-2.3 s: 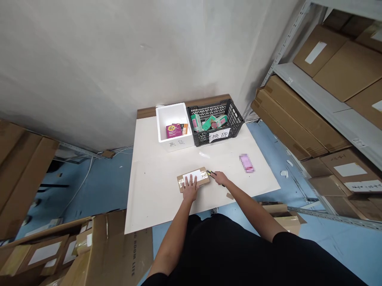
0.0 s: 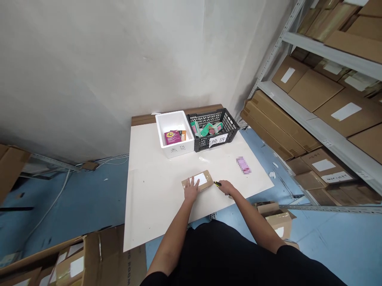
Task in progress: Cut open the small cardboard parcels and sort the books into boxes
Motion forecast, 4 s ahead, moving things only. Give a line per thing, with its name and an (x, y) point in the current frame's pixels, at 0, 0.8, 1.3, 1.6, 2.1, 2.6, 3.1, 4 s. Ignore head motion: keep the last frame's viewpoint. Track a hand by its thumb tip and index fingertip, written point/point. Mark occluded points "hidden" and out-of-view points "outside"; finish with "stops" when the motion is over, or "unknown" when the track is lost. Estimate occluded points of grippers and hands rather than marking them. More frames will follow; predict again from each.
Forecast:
yellow and black utility knife: (219, 184) (208, 165) (214, 172) (218, 180) (218, 181) (218, 185) (215, 182) (219, 185)
left hand: (199, 189)/(199, 179) (196, 192)/(198, 182) (206, 189)/(200, 180) (206, 188)/(199, 180) (206, 187)/(199, 179) (199, 183)/(194, 177) (199, 188)/(191, 180) (199, 187)/(191, 179)
right hand: (217, 186)/(218, 185) (203, 171)/(208, 167) (210, 173)/(212, 171) (216, 179)/(215, 180) (216, 181)/(215, 181) (213, 184)/(216, 184) (213, 181)/(213, 182) (215, 184)/(217, 185)

